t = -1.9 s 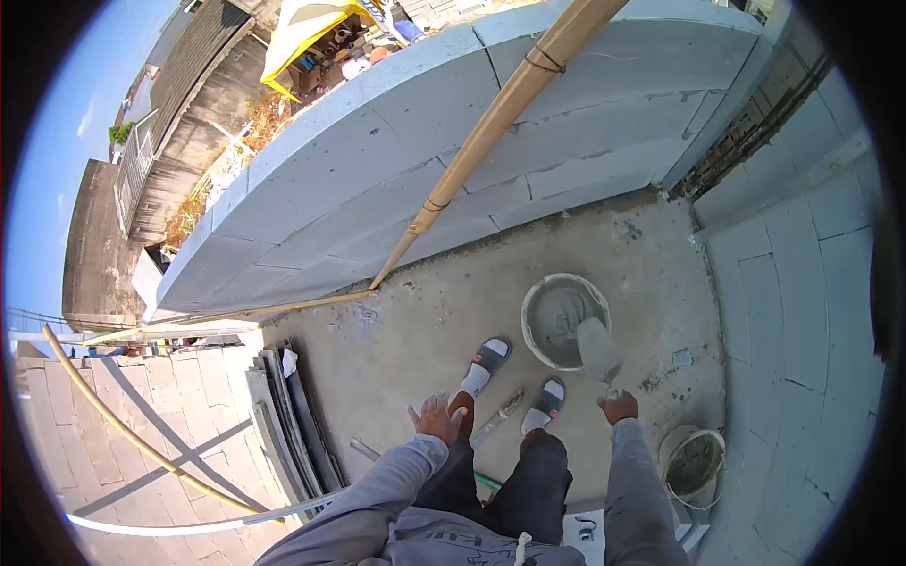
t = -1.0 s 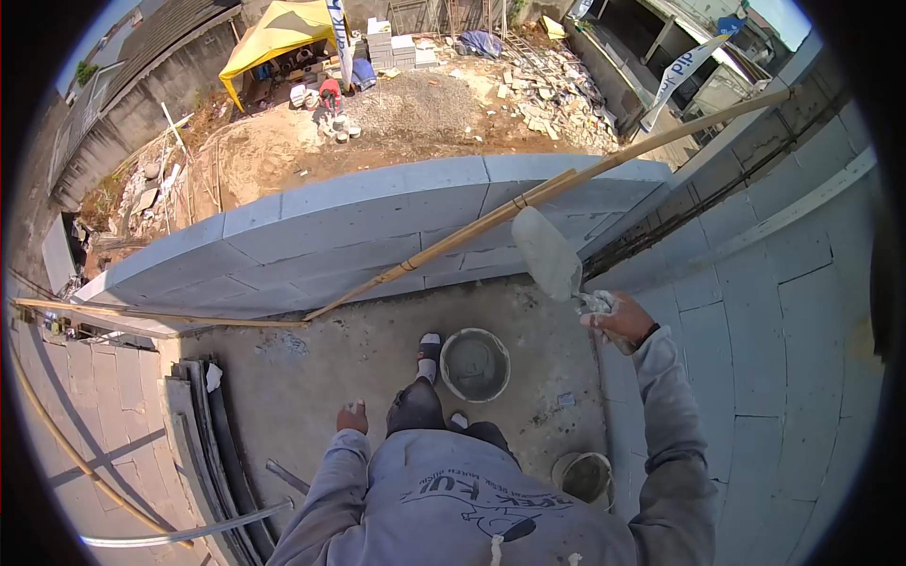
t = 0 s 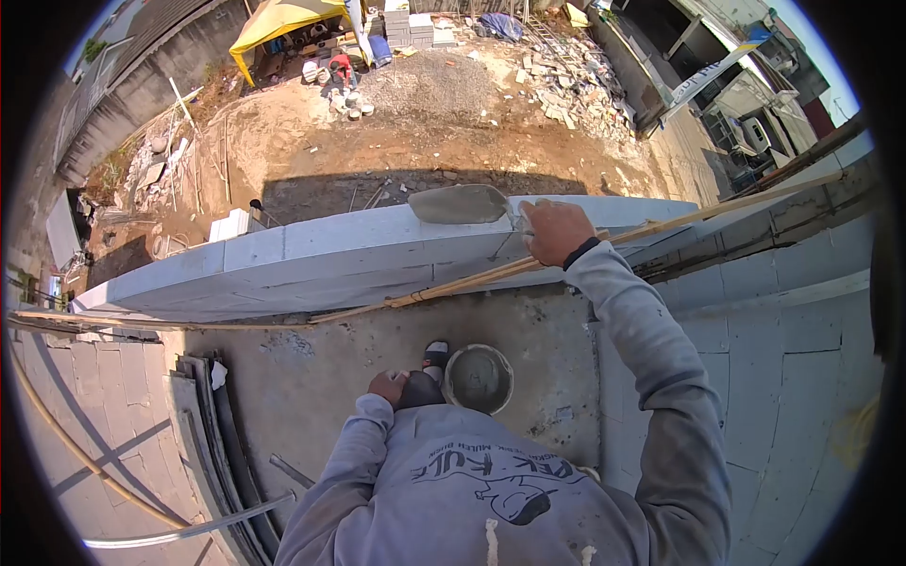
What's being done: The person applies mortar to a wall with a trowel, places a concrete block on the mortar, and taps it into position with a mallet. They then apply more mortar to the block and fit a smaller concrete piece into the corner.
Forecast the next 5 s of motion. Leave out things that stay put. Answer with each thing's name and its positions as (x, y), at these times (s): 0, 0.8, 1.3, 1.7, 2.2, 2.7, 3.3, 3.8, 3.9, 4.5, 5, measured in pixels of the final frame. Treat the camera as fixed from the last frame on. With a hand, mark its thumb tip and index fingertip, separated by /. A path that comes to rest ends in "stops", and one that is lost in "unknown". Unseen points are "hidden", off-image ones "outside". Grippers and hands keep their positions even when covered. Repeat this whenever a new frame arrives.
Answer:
mortar trowel with wooden handle: (478, 207) (549, 193) (576, 192) (571, 196) (589, 183) (596, 186) (575, 201) (553, 383) (568, 370) (625, 197) (575, 200)
left hand: (407, 375)/(400, 379) (392, 342)/(388, 346) (424, 395)/(417, 400) (409, 397)/(407, 402) (421, 394)/(417, 396) (472, 452)/(468, 457) (453, 471)/(450, 475) (446, 468)/(438, 470) (448, 468)/(436, 468) (526, 438)/(516, 440) (539, 466)/(540, 470)
right hand: (529, 239)/(530, 212) (605, 204)/(596, 194) (627, 205)/(620, 192) (615, 192)/(613, 191) (640, 201)/(636, 193) (637, 213)/(632, 200) (607, 242)/(614, 226) (580, 400)/(577, 404) (589, 390)/(586, 393) (655, 242)/(650, 219) (619, 227)/(608, 210)

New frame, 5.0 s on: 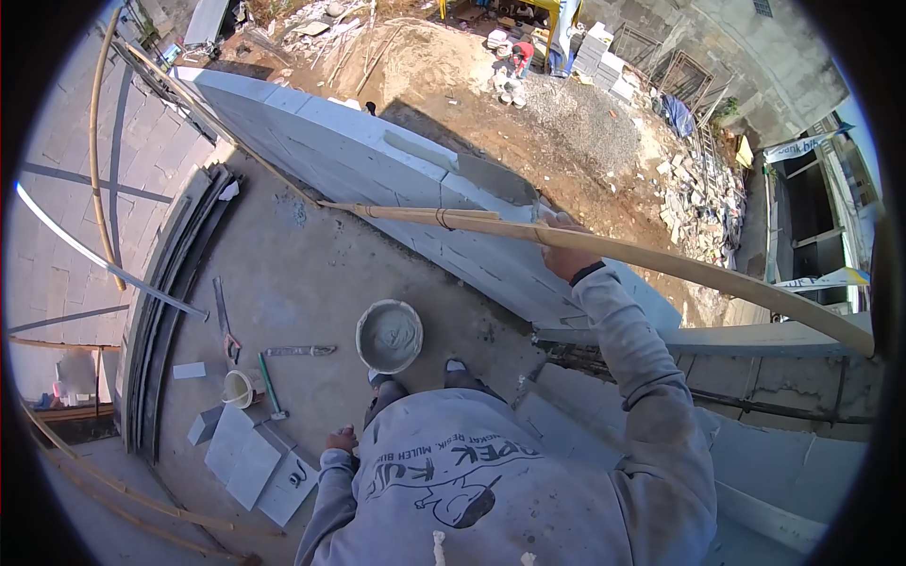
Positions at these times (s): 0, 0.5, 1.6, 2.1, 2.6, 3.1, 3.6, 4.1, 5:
mortar trowel with wooden handle: (511, 188) (571, 225) (604, 259) (615, 271) (620, 271) (498, 346) (398, 328) (396, 335) (633, 280)
left hand: (348, 424)/(350, 430) (358, 380)/(359, 385) (370, 394)/(364, 383) (363, 390)/(356, 388) (334, 392)/(335, 386) (320, 401)/(320, 407) (309, 414)/(310, 420) (310, 403)/(313, 410) (332, 369)/(331, 361)
right hand: (547, 247)/(545, 223) (593, 291)/(601, 259) (620, 317)/(631, 286) (624, 329)/(636, 301) (624, 327)/(639, 303) (486, 396)/(496, 389) (400, 346)/(408, 343) (398, 362)/(411, 354) (635, 335)/(652, 323)

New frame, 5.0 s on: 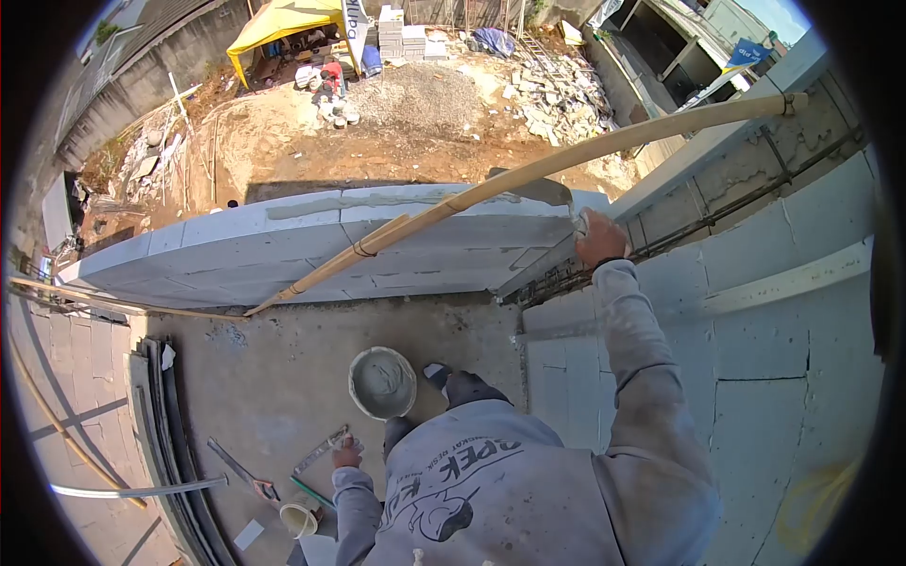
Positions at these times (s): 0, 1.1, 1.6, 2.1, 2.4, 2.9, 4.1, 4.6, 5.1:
mortar trowel with wooden handle: (546, 192) (373, 163) (314, 179) (325, 161) (431, 136) (513, 182) (476, 274) (451, 302) (451, 215)
left hand: (358, 443)/(353, 437) (361, 466)/(367, 470) (360, 463)/(362, 469) (367, 469)/(371, 476) (374, 451)/(375, 457) (351, 402)/(354, 409) (318, 426)/(319, 430) (335, 455)/(332, 462) (325, 411)/(326, 416)
right hand: (579, 232)/(585, 214) (426, 171)/(412, 156) (362, 173)/(351, 166) (378, 171)/(375, 158) (459, 164)/(470, 170) (533, 210)/(534, 226) (475, 310)/(470, 321) (454, 336)/(461, 340) (445, 278)/(462, 256)

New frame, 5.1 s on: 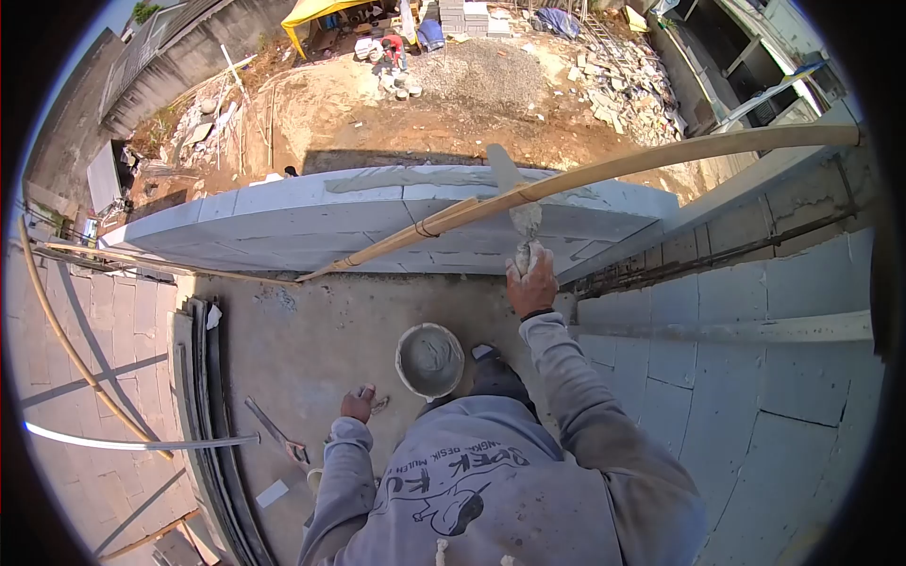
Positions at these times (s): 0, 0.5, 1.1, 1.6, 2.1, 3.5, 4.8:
mortar trowel with wooden handle: (520, 202) (457, 195) (485, 334) (374, 227) (326, 226) (557, 209) (592, 212)
left hand: (369, 387)/(369, 391) (367, 441)/(363, 447) (378, 410)/(378, 418) (353, 437)/(355, 443) (349, 461)/(351, 465) (379, 391)/(377, 396) (409, 368)/(406, 374)
right hand: (508, 267)/(528, 246) (461, 251)/(476, 233) (506, 370)/(520, 351) (355, 251)/(360, 257) (308, 256)/(312, 260) (586, 258)/(595, 230) (615, 230)/(619, 240)

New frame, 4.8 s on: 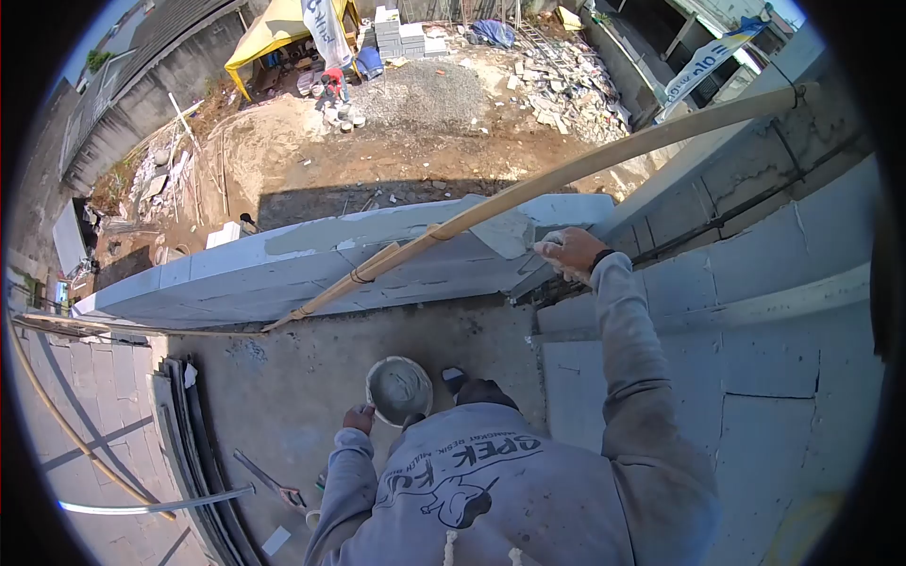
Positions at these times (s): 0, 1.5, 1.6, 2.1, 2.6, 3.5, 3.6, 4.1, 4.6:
mortar trowel with wooden handle: (512, 236) (542, 262) (548, 290) (466, 372) (407, 396) stops
left hand: (374, 404)/(372, 411) (381, 406)/(377, 410) (387, 406)/(383, 412) (376, 435)/(377, 442) (354, 473)/(355, 477) (597, 236)/(592, 237) (597, 234)/(592, 234) (596, 233)/(593, 227) (605, 225)/(603, 222)
right hand: (540, 249)/(547, 256) (562, 303)/(561, 314) (567, 320)/(568, 328) (464, 395)/(473, 388) (455, 376)/(458, 371) (620, 224)/(615, 226) (621, 221)/(614, 224) (617, 235)/(611, 236) (630, 218)/(623, 223)

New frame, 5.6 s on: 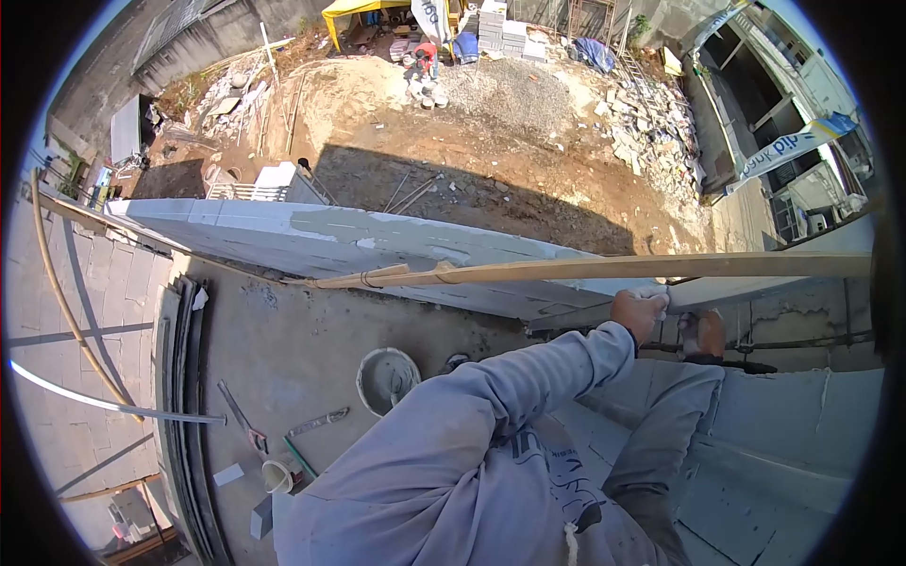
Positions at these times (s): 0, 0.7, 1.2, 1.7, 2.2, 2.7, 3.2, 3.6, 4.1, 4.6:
left hand: (663, 299)/(663, 294) (683, 297)/(680, 291) (687, 295)/(685, 289) (692, 292)/(694, 288) (684, 304)/(687, 294) (498, 387)/(505, 381) (258, 478)/(267, 475) (300, 557)/(306, 553) outside outside
right hand: (696, 309)/(690, 303) (707, 306)/(697, 305) (714, 301)/(707, 299) (720, 298)/(715, 296) (721, 296)/(714, 295) (684, 323)/(676, 322) (393, 402)/(405, 403) (278, 399)/(286, 399) (249, 475)/(252, 472) (345, 559)/(338, 548)

